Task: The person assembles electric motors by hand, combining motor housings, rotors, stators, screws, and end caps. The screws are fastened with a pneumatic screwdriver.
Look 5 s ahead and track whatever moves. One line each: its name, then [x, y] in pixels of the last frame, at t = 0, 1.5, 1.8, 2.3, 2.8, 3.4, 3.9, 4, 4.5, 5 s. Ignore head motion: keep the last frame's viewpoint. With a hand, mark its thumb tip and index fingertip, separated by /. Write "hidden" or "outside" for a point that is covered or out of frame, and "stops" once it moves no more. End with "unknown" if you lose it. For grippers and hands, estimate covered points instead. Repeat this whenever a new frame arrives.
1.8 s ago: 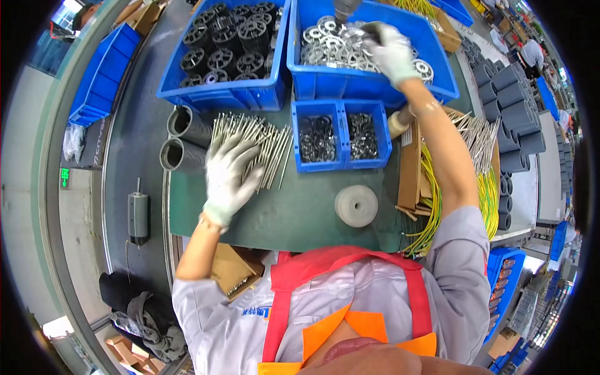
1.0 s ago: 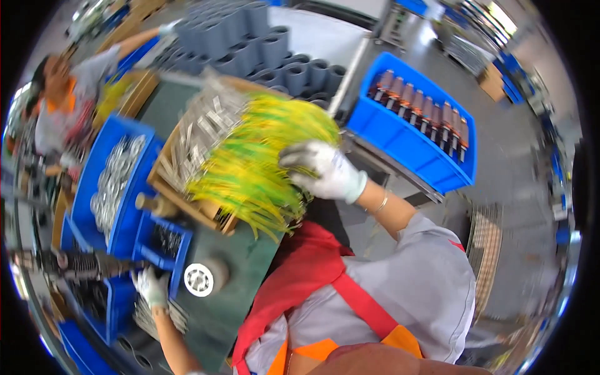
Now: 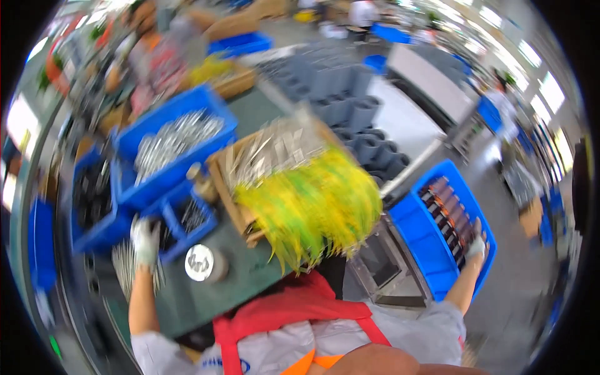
silver metal end cap: [199, 262] [199, 262] [205, 254] [211, 255] [210, 256] [208, 260] [212, 259] [211, 256] hidden hidden
copper-wound rotor: [476, 234] [225, 256] [221, 255] [228, 256] [161, 255] [155, 253] [168, 253] [169, 251] [191, 249] [194, 248]
beige cylindrical guide tool: [202, 183] [202, 183] [202, 183] [202, 183] [202, 183] [202, 183] [202, 183] [202, 183] [202, 183] [151, 190]
left hand: [155, 223]/[155, 220] [231, 294]/[216, 260] [216, 269]/[197, 235] [223, 274]/[205, 236] [222, 268]/[204, 241] [222, 265]/[195, 237] [224, 265]/[202, 238] [223, 262]/[203, 237] [221, 256]/[195, 232] [222, 256]/[208, 239]
right hand: [473, 231]/[479, 225] [248, 272]/[238, 247] [245, 265]/[235, 249] [253, 264]/[243, 248] [194, 259]/[187, 247] [185, 255]/[181, 245] [188, 245]/[185, 238] [184, 241]/[183, 234] [201, 170]/[213, 147] [134, 186]/[143, 155]

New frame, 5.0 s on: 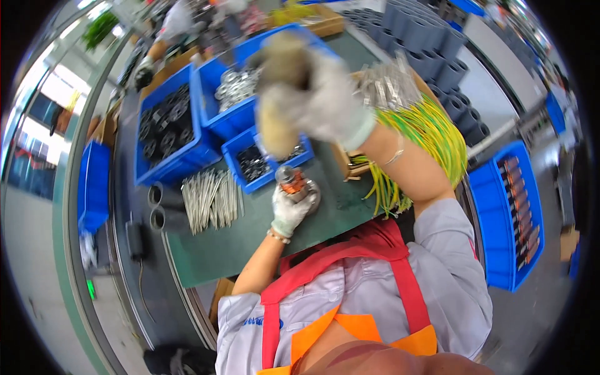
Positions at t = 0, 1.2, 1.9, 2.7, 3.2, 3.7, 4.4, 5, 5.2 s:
copper-wound rotor: [293, 185] [296, 188] [296, 188] [296, 188] [305, 192] [312, 194] [311, 188] [305, 187] [304, 186]
beige cylindrical guide tool: [279, 108] [280, 159] [280, 159] hidden hidden [295, 95] [299, 107] stops
gray cylindrical motor housing: hidden [462, 135] [414, 189] [213, 133] [281, 187] [307, 192] [302, 189] stops
left hand: [313, 196]/[300, 179] [284, 220]/[259, 198] [418, 230]/[406, 160] [272, 182]/[236, 95] [308, 208]/[296, 167] [317, 219]/[294, 186] [319, 216]/[293, 181] [320, 213]/[292, 185] [323, 215]/[293, 186]
right hand: [261, 101]/[264, 73] [468, 134]/[469, 131] [414, 171]/[405, 160] [326, 170]/[304, 121] [262, 180]/[240, 161] [293, 79]/[292, 69] [313, 203]/[295, 163] [312, 212]/[292, 164] [322, 211]/[286, 160]

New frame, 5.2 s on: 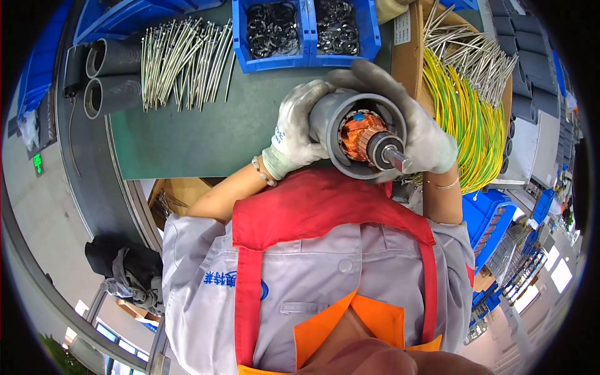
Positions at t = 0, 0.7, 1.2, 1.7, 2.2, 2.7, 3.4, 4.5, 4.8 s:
gray cylindrical motor housing: [356, 130] [348, 126] [353, 132] [353, 132] [353, 132] [352, 138] [351, 145] hidden hidden
black plastic end cap: hidden hidden hidden outside [201, 102] [462, 309] [466, 161] [362, 124] [374, 158]
left hand: [342, 150]/[321, 90] [341, 146]/[323, 86] outside outside [127, 85]/[195, 46] [332, 254]/[376, 151] [362, 178]/[368, 101] [271, 114]/[275, 33] [208, 75]/[189, 67]
right hand: [371, 187]/[354, 69] [339, 34]/[336, 22] [330, 34]/[328, 29] [334, 21]/[331, 15] [391, 144]/[403, 134] [370, 233]/[521, 208] [403, 163]/[468, 100] [328, 163]/[358, 90] [331, 179]/[351, 95]

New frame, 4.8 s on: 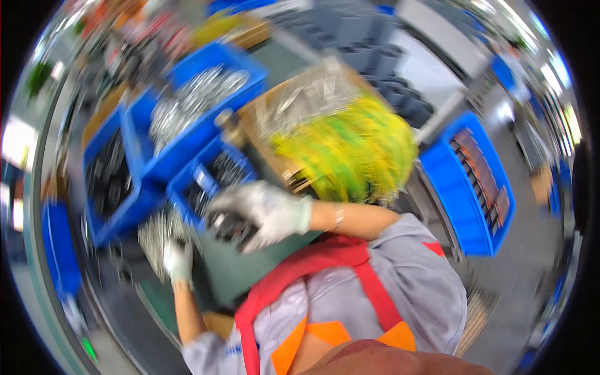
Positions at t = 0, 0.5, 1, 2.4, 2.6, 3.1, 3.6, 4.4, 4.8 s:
long screw with washer: hidden hidden [153, 234] [209, 173] [222, 170] [233, 186] [242, 201] [231, 202] [234, 204]
left hand: [190, 242]/[177, 242] [169, 233]/[167, 227] [163, 235]/[164, 217] [213, 203]/[218, 191] [219, 204]/[219, 189] [254, 242]/[216, 191] [265, 249]/[223, 195] [255, 251]/[222, 197] [269, 240]/[224, 198]
right hand: [246, 251]/[215, 210] [365, 103]/[355, 89] [270, 130]/[277, 123] [314, 204]/[287, 197] [311, 211]/[276, 203] [208, 268]/[177, 263] [271, 245]/[249, 228] [272, 253]/[243, 234] [277, 225]/[244, 230]

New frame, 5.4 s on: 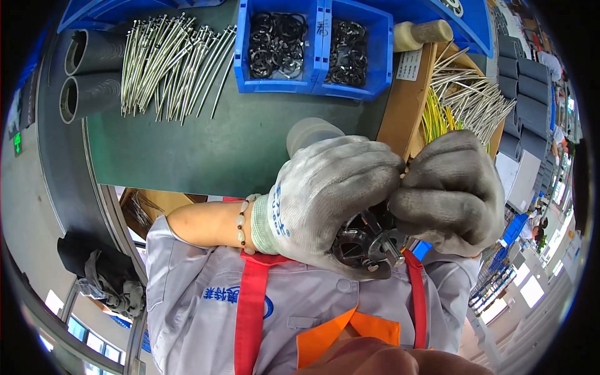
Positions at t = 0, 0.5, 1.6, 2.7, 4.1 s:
black plastic end cap: [368, 239] [365, 225] [366, 199] hidden [362, 152]
long screw with yellow-green wire: [373, 267] [362, 253] [363, 206] hidden [367, 160]
black pneumatic screwdriver: [450, 11] [450, 11] hidden [535, 243] hidden
left hand: [371, 255]/[393, 181] [359, 255]/[391, 181] [363, 214]/[372, 132] [339, 172]/[356, 147] [363, 153]/[368, 83]
right hand: [392, 247]/[398, 199] [394, 225]/[398, 186] unknown

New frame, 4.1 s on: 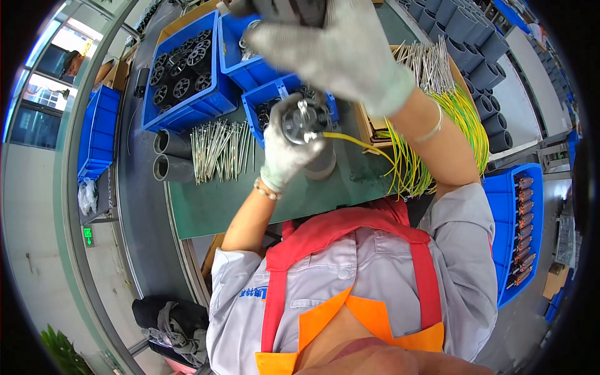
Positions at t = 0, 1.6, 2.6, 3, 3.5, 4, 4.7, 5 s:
gray cylindrical motor housing: [321, 123] [309, 112] [325, 105] hidden hidden hidden hidden hidden
black plastic end cap: [304, 123] [293, 70] [312, 110] [324, 136] [325, 135] [324, 135] [322, 138] [320, 142]
long screw with yellow-green wire: [328, 136] [312, 61] [336, 119] [342, 150] [357, 153] [341, 150] stops
black pneumatic screwdriver: [291, 11] [234, 69] [234, 69] [342, 6] [388, 73] [371, 63] [321, 19] [301, 34]
left hand: [323, 133]/[298, 98] [300, 66]/[289, 67] [336, 124]/[304, 91] [349, 158]/[308, 107] [353, 159]/[306, 109] [352, 158]/[311, 109] [349, 163]/[307, 113] [345, 161]/[304, 117]
right hand: [253, 34]/outside [302, 148]/[316, 106] [298, 8]/outside [313, 41]/outside [303, 151]/[276, 64] [282, 139]/[272, 47] [262, 67]/[254, 50] [255, 81]/[265, 67]

